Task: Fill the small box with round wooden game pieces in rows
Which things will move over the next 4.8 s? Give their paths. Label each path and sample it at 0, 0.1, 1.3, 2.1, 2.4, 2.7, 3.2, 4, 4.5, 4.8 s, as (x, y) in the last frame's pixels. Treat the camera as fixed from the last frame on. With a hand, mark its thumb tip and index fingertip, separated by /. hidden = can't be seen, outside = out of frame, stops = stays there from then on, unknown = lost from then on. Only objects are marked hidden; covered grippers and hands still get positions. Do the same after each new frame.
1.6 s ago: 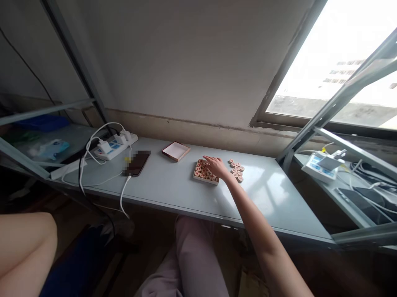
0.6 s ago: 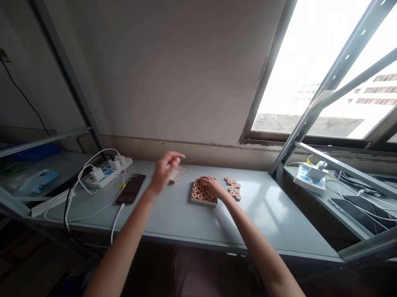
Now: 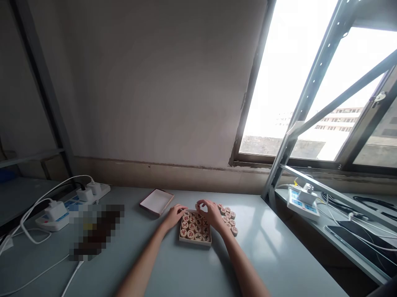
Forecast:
round wooden game piece: (198, 205) (207, 205) hidden hidden hidden hidden hidden hidden hidden hidden
round wooden game piece: hidden hidden hidden (201, 217) (214, 216) hidden hidden hidden hidden hidden
round wooden game piece: hidden hidden hidden hidden hidden hidden (190, 228) (215, 214) hidden hidden
right hand: (199, 206)/(197, 204) (207, 205)/(204, 203) (215, 210)/(215, 211) (196, 218)/(196, 217) (217, 212)/(213, 214) (215, 212)/(209, 210) (193, 234)/(186, 230) (218, 220)/(214, 217) (189, 225)/(183, 219) (190, 221)/(191, 216)

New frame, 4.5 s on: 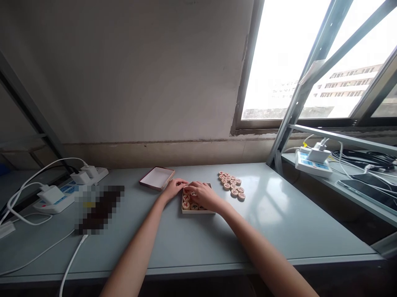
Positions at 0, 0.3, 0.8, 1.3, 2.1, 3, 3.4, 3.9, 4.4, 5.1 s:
round wooden game piece: (194, 195) (197, 189) (229, 196) hidden hidden hidden hidden hidden hidden hidden
round wooden game piece: hidden hidden hidden hidden hidden (183, 205) (183, 202) (206, 180) hidden hidden
left hand: (186, 184)/(190, 184) (186, 184)/(189, 184) (186, 184)/(189, 184) (185, 184)/(186, 184) (187, 185)/(190, 184) (185, 185)/(190, 183) (184, 185)/(190, 183) (185, 184)/(190, 183) (181, 180)/(180, 178) (179, 180)/(187, 178)
right hand: (192, 195)/(185, 190) (193, 191)/(193, 187) (230, 196)/(228, 193) (199, 193)/(194, 189) (187, 197)/(184, 194) (212, 178)/(210, 174) (182, 211)/(180, 206) (205, 179)/(203, 179) (206, 181)/(203, 181) (202, 186)/(203, 186)

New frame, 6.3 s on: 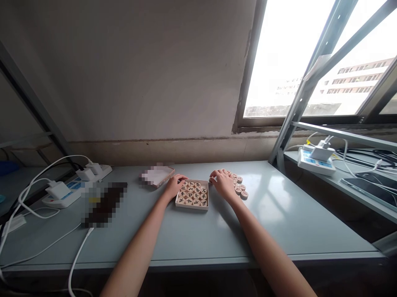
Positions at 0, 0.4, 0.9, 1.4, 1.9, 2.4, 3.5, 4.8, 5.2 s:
round wooden game piece: hidden hidden hidden (203, 191) (202, 189) (210, 186) hidden hidden hidden
round wooden game piece: hidden hidden hidden hidden hidden (202, 194) (202, 194) (210, 185) (218, 187)
right hand: (212, 178)/(212, 179) (214, 179)/(215, 180) (214, 181)/(213, 181) (215, 178)/(212, 179) (199, 187)/(200, 188) (211, 185)/(210, 185) (200, 192)/(200, 193) (209, 186)/(208, 185) (221, 190)/(219, 193)

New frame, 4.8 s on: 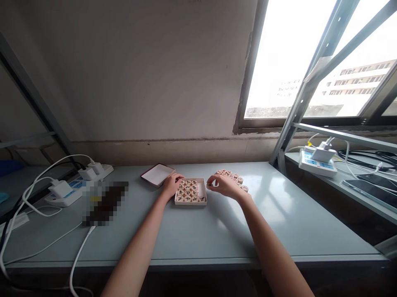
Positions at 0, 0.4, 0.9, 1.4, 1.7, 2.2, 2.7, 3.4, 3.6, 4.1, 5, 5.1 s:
small open cardboard box: (190, 192) (190, 192) (190, 192) (190, 192) (190, 192) (190, 193) (190, 193) (189, 204) (189, 204) stops
round wooden game piece: (210, 186) (218, 187) hidden hidden hidden hidden hidden hidden hidden hidden hidden hidden
round wooden game piece: (203, 200) (203, 200) (201, 198) (203, 184) (213, 200) (219, 196) hidden hidden hidden hidden hidden hidden
round wooden game piece: hidden hidden hidden hidden hidden hidden (193, 184) (198, 193) (199, 192) (201, 188) hidden hidden
left hand: (180, 179)/(184, 179) (180, 179)/(184, 178) (180, 179)/(185, 179) (180, 179)/(185, 179) (180, 179)/(184, 179) (180, 179)/(184, 179) (181, 180)/(185, 179) (187, 185)/(190, 185) stops
right hand: (209, 187)/(208, 186) (221, 191)/(219, 193) (200, 198)/(199, 199) (204, 185)/(201, 185) (212, 199)/(211, 199) (218, 197)/(214, 194) (212, 183)/(209, 181) (202, 196)/(195, 192) (201, 193)/(198, 191) (202, 192)/(202, 186) (210, 184)/(200, 185) (210, 183)/(202, 183)

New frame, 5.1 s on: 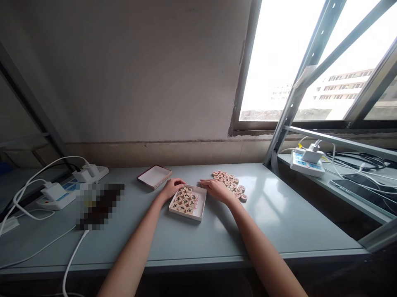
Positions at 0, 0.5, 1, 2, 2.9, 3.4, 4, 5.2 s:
round wooden game piece: hidden hidden hidden (190, 195) (206, 180) (210, 183) hidden hidden
round wooden game piece: hidden hidden hidden hidden (189, 197) (189, 197) (189, 196) (208, 190)
right hand: (207, 184)/(199, 184) (207, 185)/(209, 175) (207, 186)/(205, 178) (194, 193)/(188, 192) (205, 180)/(202, 179) (214, 183)/(210, 187) (191, 203)/(187, 200) (206, 189)/(204, 189)

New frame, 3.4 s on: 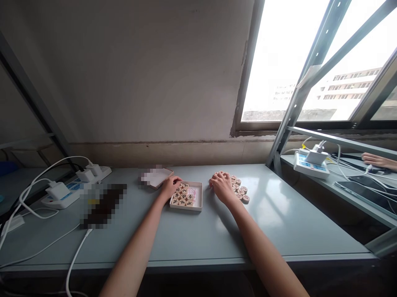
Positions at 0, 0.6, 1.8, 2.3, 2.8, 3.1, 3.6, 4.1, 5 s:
round wooden game piece: (191, 198) (191, 197) (209, 191) hidden hidden hidden hidden hidden hidden
round wooden game piece: (190, 204) (190, 204) (190, 204) (190, 204) (189, 203) (190, 201) (195, 194) (204, 187) (209, 192)
right hand: (216, 184)/(211, 187) (192, 204)/(188, 201) (208, 190)/(206, 190) (212, 185)/(206, 187) (196, 203)/(185, 205) (195, 205)/(189, 203) (196, 197)/(194, 194) (203, 188)/(203, 187) (213, 191)/(208, 191)

